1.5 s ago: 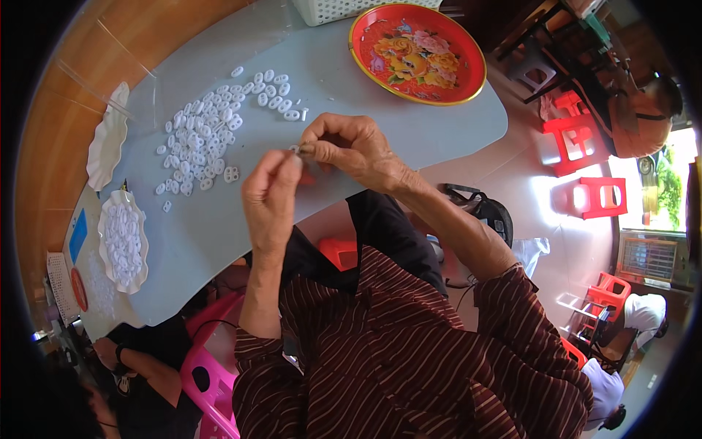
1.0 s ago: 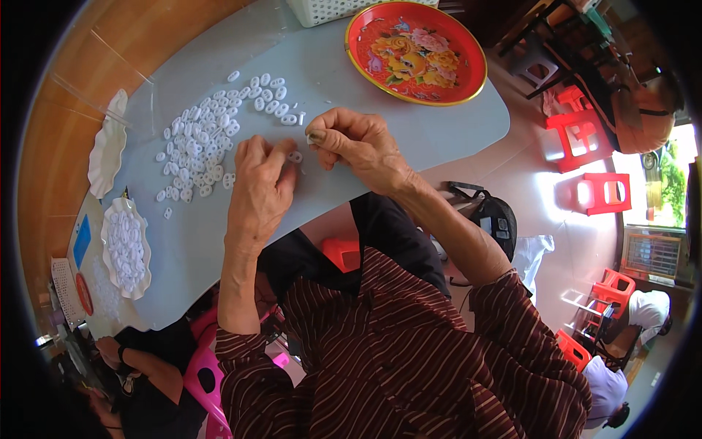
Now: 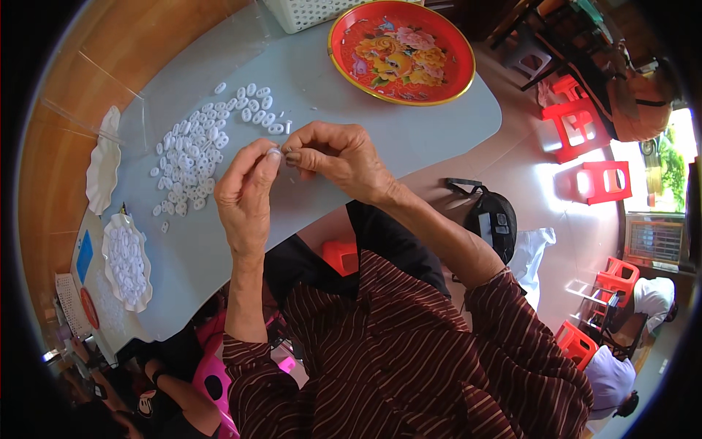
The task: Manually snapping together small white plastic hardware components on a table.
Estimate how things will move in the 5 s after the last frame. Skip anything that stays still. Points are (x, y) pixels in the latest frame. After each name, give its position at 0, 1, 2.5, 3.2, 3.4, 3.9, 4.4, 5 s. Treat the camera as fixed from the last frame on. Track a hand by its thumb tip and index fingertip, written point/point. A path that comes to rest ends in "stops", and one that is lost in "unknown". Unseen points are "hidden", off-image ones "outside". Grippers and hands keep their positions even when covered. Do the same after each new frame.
white plastic cord-lock base half: (285, 155) (292, 146) (293, 167) (295, 160) (293, 164) (296, 155) stops
white oval plastic cover half: (274, 153) hidden (291, 160) (293, 154) (290, 153) (290, 149) (285, 146) (292, 147)
left hand: (271, 156)/(272, 149) (278, 138)/(278, 134) (278, 152)/(275, 164) (281, 150)/(281, 160) (278, 148)/(280, 161) (276, 146)/(282, 154) (273, 144)/(280, 150) (279, 146)/(283, 154)
right hand: (294, 155)/(289, 152) (296, 156)/(291, 136) (289, 178)/(290, 150) (295, 168)/(293, 148) (293, 173)/(291, 148) (294, 164)/(293, 145) (295, 160)/(294, 142) (298, 158)/(297, 140)

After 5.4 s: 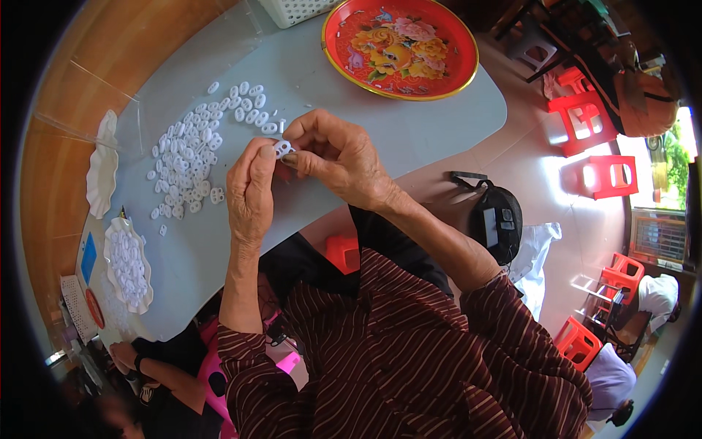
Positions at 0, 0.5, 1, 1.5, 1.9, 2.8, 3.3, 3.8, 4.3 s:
white oval plastic cover half: (282, 147) (285, 149) (289, 153) (293, 160) (288, 155) hidden hidden hidden hidden
left hand: (266, 145)/(277, 152) (270, 145)/(276, 157) (274, 147)/(276, 161) (280, 154)/(287, 163) (278, 155)/(287, 164) (267, 173)/(283, 183) (281, 182)/(288, 185) (243, 226)/(246, 225) (220, 199)/(216, 183)

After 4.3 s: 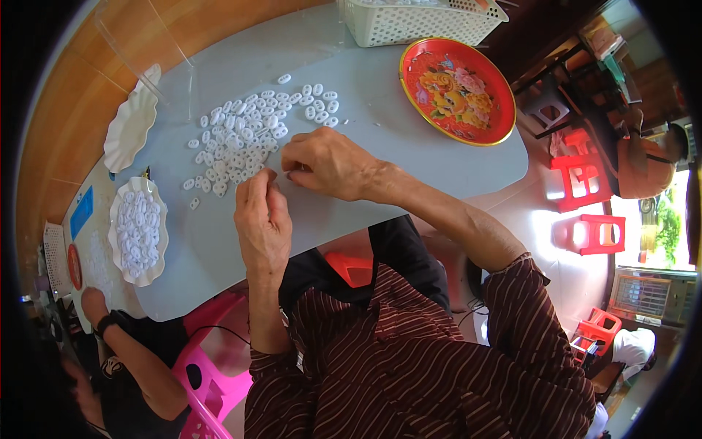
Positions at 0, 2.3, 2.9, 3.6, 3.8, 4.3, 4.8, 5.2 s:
small metal spring: hidden hidden hidden (440, 90) (402, 120) (362, 165) stops
left hand: (272, 187)/(272, 171) (348, 176)/(357, 182) (356, 180)/(361, 182) (364, 181)/(368, 181) (357, 181)/(360, 183) (354, 176)/(359, 177) (358, 174)/(362, 175) (363, 178)/(364, 182)
right hand: (297, 175)/(292, 169) (403, 133)/(404, 129) (445, 106)/(447, 99) (446, 101)/(447, 94) (413, 124)/(407, 118) (369, 162)/(365, 152) (369, 161)/(369, 150) (370, 166)/(369, 169)

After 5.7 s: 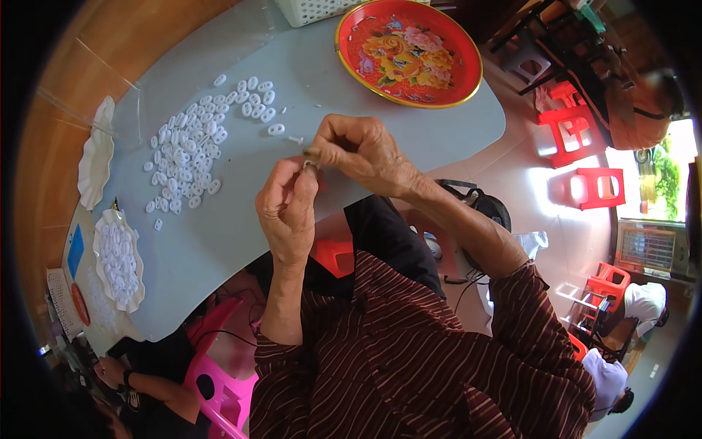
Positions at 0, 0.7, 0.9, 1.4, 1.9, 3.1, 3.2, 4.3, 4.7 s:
white plastic cord-lock base half: (310, 165) (312, 166) (310, 167) (307, 164) (309, 147) stops
white oval plastic cover half: (275, 130) (275, 130) (275, 130) (275, 130) (272, 129) (299, 134) (296, 132) (310, 134) (309, 134)
left hand: (309, 169)/(311, 170) (313, 171)/(317, 168) (309, 170)/(312, 166) (304, 167)/(310, 167) (266, 138)/(268, 124) (294, 137)/(305, 142) (291, 135)/(303, 140) (303, 135)/(307, 141) (299, 134)/(303, 138)
right hand: (307, 151)/(316, 157) (309, 153)/(317, 159) (312, 147)/(319, 159) (313, 162)/(315, 163) (316, 147)/(317, 150) (322, 139)/(315, 137) (323, 140)/(316, 135) (323, 142)/(311, 131) (323, 146)/(312, 125)

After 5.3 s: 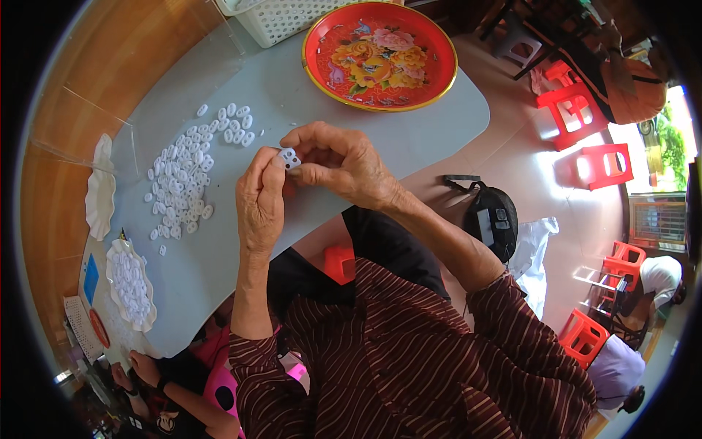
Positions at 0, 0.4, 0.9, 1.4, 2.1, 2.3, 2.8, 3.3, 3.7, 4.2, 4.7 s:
white oval two-hole plastic piece: hidden hidden hidden hidden hidden hidden (208, 182) (223, 181) (236, 181) stops
white plastic cord-lock base half: hidden hidden hidden hidden hidden hidden hidden (208, 173) (208, 176) (215, 175) (241, 182)
left hand: (276, 156)/(281, 164) (277, 159)/(280, 173) (281, 165)/(282, 180) (281, 159)/(287, 172) (242, 206)/(268, 217) (245, 203)/(273, 214) (253, 204)/(277, 215) (253, 204)/(276, 214) (252, 204)/(277, 215) (230, 204)/(244, 197) (242, 185)/(252, 183)
right hand: (295, 171)/(288, 147) (292, 180)/(289, 157) (297, 180)/(298, 163) (302, 164)/(293, 160) (224, 110)/(220, 109) (210, 165)/(200, 165) (220, 176)/(213, 175) (225, 169)/(224, 163) (218, 169)/(219, 164) (226, 170)/(225, 168) (253, 175)/(252, 173)

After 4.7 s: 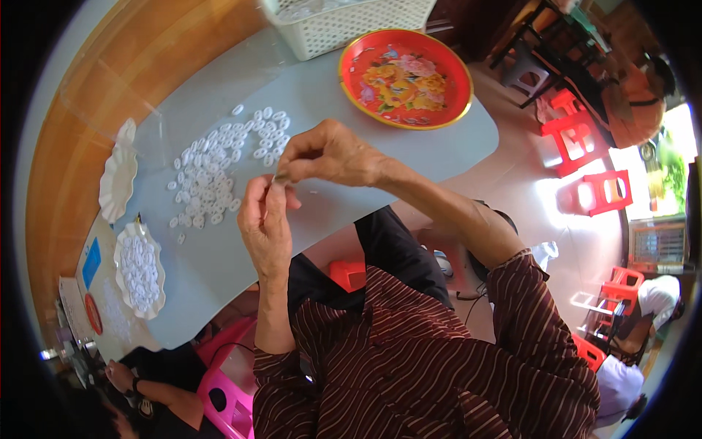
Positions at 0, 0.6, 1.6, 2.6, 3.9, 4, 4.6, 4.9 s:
white plastic cord-lock base half: (275, 179) (322, 175) (326, 177) (337, 177) (344, 176) (343, 175) (343, 175) (340, 169)
small metal spring: hidden hidden (350, 135) (341, 174) (343, 171) (341, 171) (342, 170) (341, 165)
left hand: (276, 182)/(284, 182) (318, 178)/(326, 183) (322, 180)/(329, 182) (331, 178)/(336, 184) (343, 178)/(344, 185) (343, 179)/(343, 184) (341, 175)/(346, 182) (341, 173)/(346, 173)
right hand: (287, 174)/(284, 173) (389, 88)/(387, 83) (363, 138)/(358, 136) (345, 174)/(339, 159) (343, 166)/(350, 172) (341, 166)/(351, 170) stops

